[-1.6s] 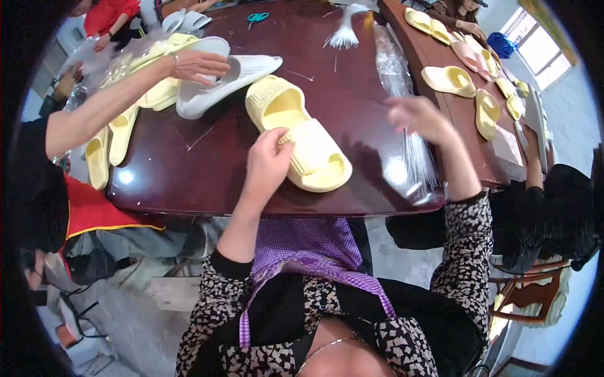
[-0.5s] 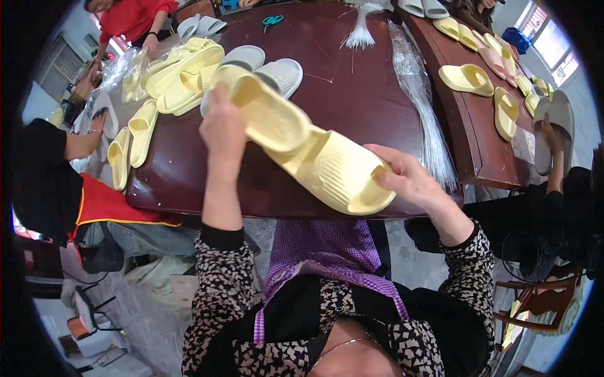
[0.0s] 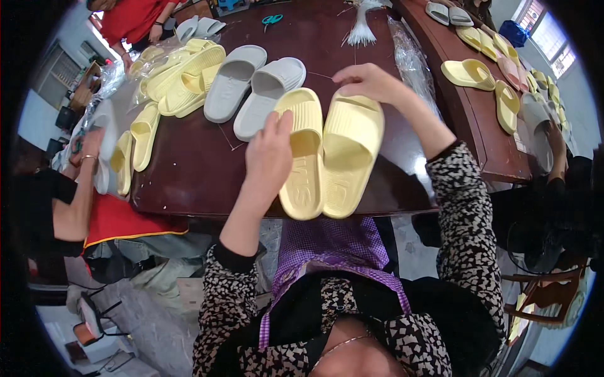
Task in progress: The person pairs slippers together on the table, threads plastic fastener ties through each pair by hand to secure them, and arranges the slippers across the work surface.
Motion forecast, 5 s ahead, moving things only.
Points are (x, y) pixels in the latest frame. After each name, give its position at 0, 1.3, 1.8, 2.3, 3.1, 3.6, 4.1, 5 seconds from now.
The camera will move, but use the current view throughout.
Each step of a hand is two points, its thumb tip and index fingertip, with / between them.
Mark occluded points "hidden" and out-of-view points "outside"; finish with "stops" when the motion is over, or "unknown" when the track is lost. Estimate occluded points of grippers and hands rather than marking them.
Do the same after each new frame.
pair of grey slippers: (252, 90) (489, 75) (511, 102) stops
left hand: (280, 142)/(285, 116) (283, 141)/(281, 124) (299, 151)/(296, 129) (336, 189)/(340, 166) (361, 185)/(372, 167) (373, 200)/(382, 184) (393, 218)/(402, 205) (405, 201)/(413, 187)
right hand: (344, 91)/(338, 83) (489, 54)/(485, 39) (428, 133)/(426, 124) (371, 100)/(368, 96) (489, 227)/(489, 224) (433, 214)/(438, 200) (435, 214)/(436, 195) (437, 203)/(439, 196)

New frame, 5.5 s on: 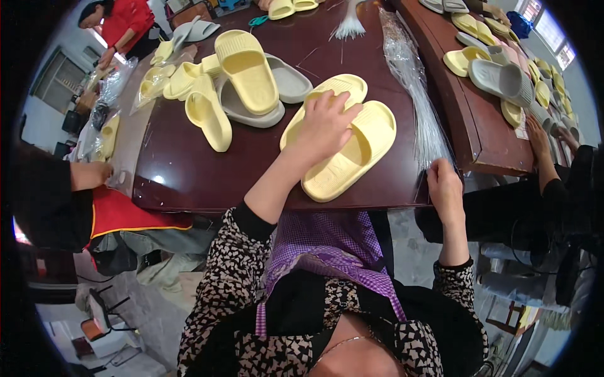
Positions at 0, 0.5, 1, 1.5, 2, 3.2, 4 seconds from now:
yellow slipper: (316, 108) (312, 118) (301, 129) (300, 146) stops
clear plastic fastener tie: hidden hidden (437, 175) (456, 160) (378, 89) (280, 156) (220, 178)
left hand: (346, 126)/(355, 108) (335, 127)/(338, 120) (335, 116)/(336, 109) (433, 152)/(439, 146) (392, 131)/(403, 137) (268, 155)/(276, 156) (284, 182)/(289, 174)
right hand: (432, 170)/(434, 166) (430, 161)/(435, 158) (453, 169)/(454, 161) (476, 178)/(473, 157) (403, 118)/(405, 98) (340, 114)/(328, 102) (379, 116)/(373, 117)

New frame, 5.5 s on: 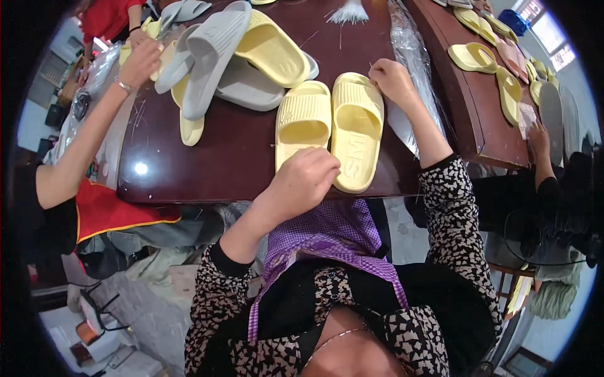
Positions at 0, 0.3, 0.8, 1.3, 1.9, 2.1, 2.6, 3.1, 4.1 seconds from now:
yellow slipper: (303, 127) (303, 127) (302, 142) (302, 144) (302, 141) (304, 143) (342, 165) (295, 148) (310, 144)
yellow slipper: (357, 132) (357, 132) (357, 132) (357, 132) (352, 144) (351, 145) (342, 145) (334, 146) (353, 148)
pair of grey slippers: (206, 57) (206, 57) (206, 57) (206, 57) (214, 50) (218, 21) (519, 60) (498, 84) (498, 84)
left hand: (336, 171)/(335, 167) (324, 170)/(322, 166) (317, 142)/(319, 137) (316, 145)/(322, 137) (207, 42)/(203, 38) (226, 18)/(227, 17) (478, 16)/(473, 10) (424, 18)/(420, 7) (335, 75)/(337, 75)
right hand: (370, 71)/(372, 72) (361, 77)/(360, 74) (317, 83)/(314, 82) (306, 87)/(305, 87) (327, 87)/(327, 86) (328, 93)/(327, 92) (310, 109)/(306, 104) (311, 85)/(312, 84) (345, 76)/(342, 76)

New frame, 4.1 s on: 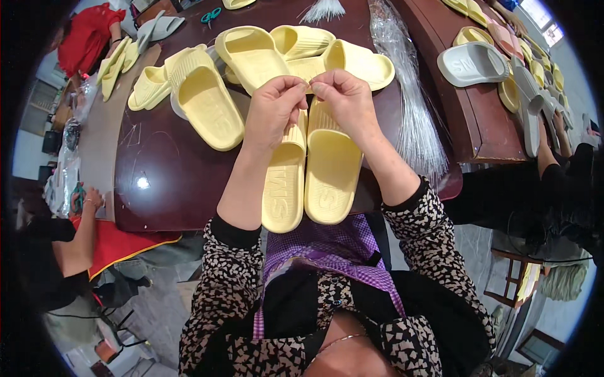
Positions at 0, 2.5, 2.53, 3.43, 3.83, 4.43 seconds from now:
clear plastic fastener tie: (310, 86) (309, 92) (309, 92) (301, 99) hidden hidden
left hand: (302, 86)/(306, 85) (301, 90)/(301, 90) (302, 91)/(302, 91) (295, 99)/(295, 97) (281, 103)/(281, 92) (233, 62)/(206, 51)
right hand: (315, 85)/(313, 85) (315, 95)/(314, 94) (315, 94)/(314, 94) (308, 102)/(308, 101) (328, 95)/(326, 86) (297, 144)/(304, 131)

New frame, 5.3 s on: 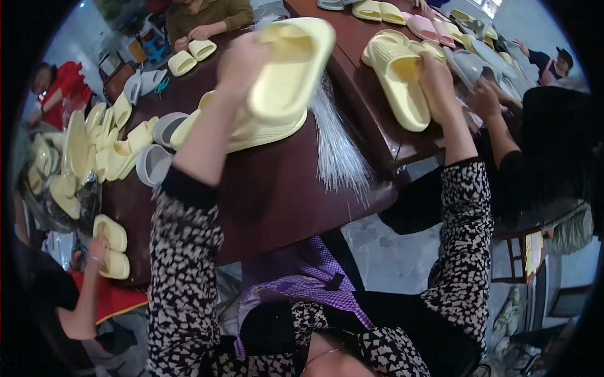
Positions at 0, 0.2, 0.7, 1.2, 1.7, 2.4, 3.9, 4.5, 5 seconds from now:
yellow slipper: (398, 85) (410, 80) (416, 79) hidden hidden hidden hidden hidden hidden
yellow slipper: (427, 71) (432, 66) (444, 74) hidden hidden hidden hidden hidden hidden
pair of yellow slippers: (283, 74) (354, 66) (392, 54) (396, 57) (396, 57) (396, 57) (396, 57) hidden hidden
pair of yellow slippers: (110, 247) (110, 247) (110, 247) (110, 247) (128, 221) (165, 179) (183, 206) (306, 115) (399, 79)
left hand: (270, 48)/(270, 46) (350, 41)/(349, 42) (395, 52)/(380, 36) (200, 51)/(302, 21) (50, 270)/(49, 198) (172, 184)/(145, 167) (201, 217)/(174, 195) (176, 208)/(175, 200) (144, 182)/(140, 177)
right hand: (421, 64)/(423, 58) (444, 65)/(447, 53) (428, 108)/(433, 91) (418, 107)/(419, 92) (310, 137)/(301, 125) (239, 173)/(230, 160) (218, 190)/(214, 175) (362, 90)/(364, 83) (416, 68)/(418, 57)

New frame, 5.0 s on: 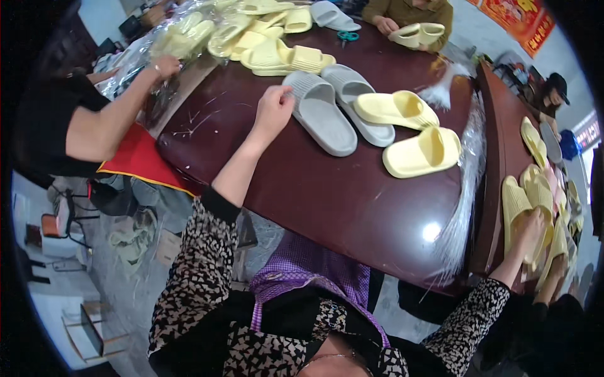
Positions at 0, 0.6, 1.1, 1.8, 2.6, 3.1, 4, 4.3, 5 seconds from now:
pair of yellow slippers: (527, 217) (530, 194) (530, 194) (530, 194) (530, 194) (530, 194) (530, 194) (530, 194) hidden
pair of yellow slippers: (410, 132) (410, 132) (418, 129) (516, 201) (519, 184) (519, 184) (519, 184) (519, 184) hidden
yellow slipper: (266, 55) (266, 56) (225, 51) (362, 121) (377, 129) (383, 115) (359, 144) (377, 166) hidden
yellow slipper: (305, 59) (298, 61) (257, 48) (370, 180) (395, 179) (401, 175) (418, 212) (406, 199) (406, 199)
left hand: (292, 97)/(290, 89) (277, 59)/(257, 50) (214, 54)/(199, 46) (349, 133)/(355, 105) (372, 136)/(374, 110) (368, 123)/(373, 97) (341, 122)/(361, 101) (364, 143)/(378, 126) (465, 211)/(505, 139)
right hand: (532, 212)/(539, 205) (468, 154)/(466, 131) (441, 123)/(438, 110) (527, 205)/(526, 198) (418, 204)/(426, 174) (421, 199)/(428, 180) (454, 176)/(453, 165) (484, 149)/(485, 144) (437, 264)/(439, 253)

